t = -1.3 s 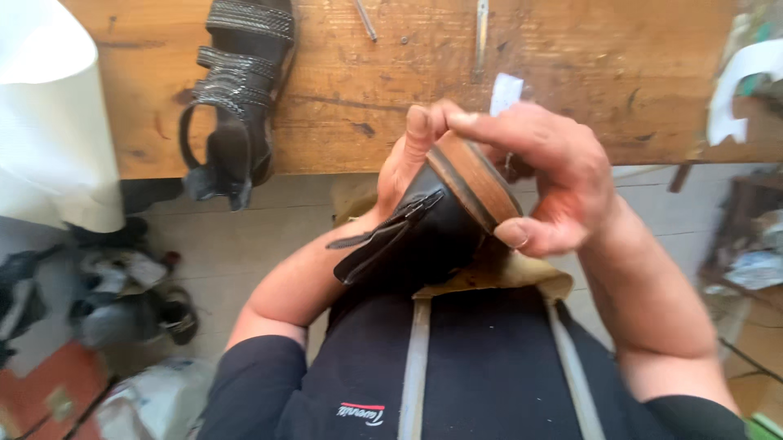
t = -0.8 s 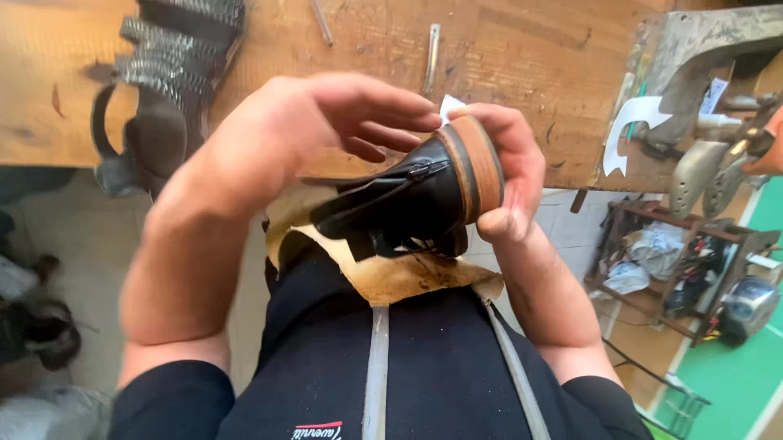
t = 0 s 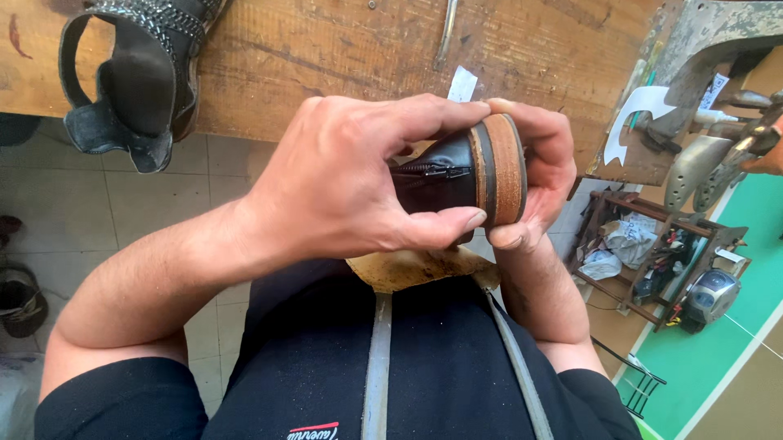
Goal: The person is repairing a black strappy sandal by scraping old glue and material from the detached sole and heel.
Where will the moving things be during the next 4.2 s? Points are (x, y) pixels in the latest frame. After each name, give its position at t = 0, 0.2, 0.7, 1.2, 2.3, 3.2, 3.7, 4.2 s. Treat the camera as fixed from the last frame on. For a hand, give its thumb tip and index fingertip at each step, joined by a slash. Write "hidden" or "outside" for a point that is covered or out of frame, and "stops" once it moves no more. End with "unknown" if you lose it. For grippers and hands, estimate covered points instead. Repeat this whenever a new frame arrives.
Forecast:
black strappy sandal: (450, 178) (447, 182) (443, 192) (448, 193) (515, 103) (562, 126) (531, 103) (531, 103)
black strappy sandal: (141, 64) (141, 64) (141, 64) (141, 64) (141, 64) (170, 13) (327, 33) (472, 37)
left hand: (470, 212)/(480, 112) (466, 214)/(479, 115) (468, 223)/(482, 131) (467, 226)/(476, 133) (420, 176)/(399, 87) (211, 114)/(101, 56) (304, 103)/(274, 89) (467, 102)/(438, 89)
right hand: (500, 241)/(504, 109) (497, 246)/(505, 114) (492, 240)/(497, 128) (503, 246)/(501, 130) (627, 124)/(619, 92) (526, 140)/(540, 134) (536, 168)/(546, 155) (536, 188)/(561, 112)

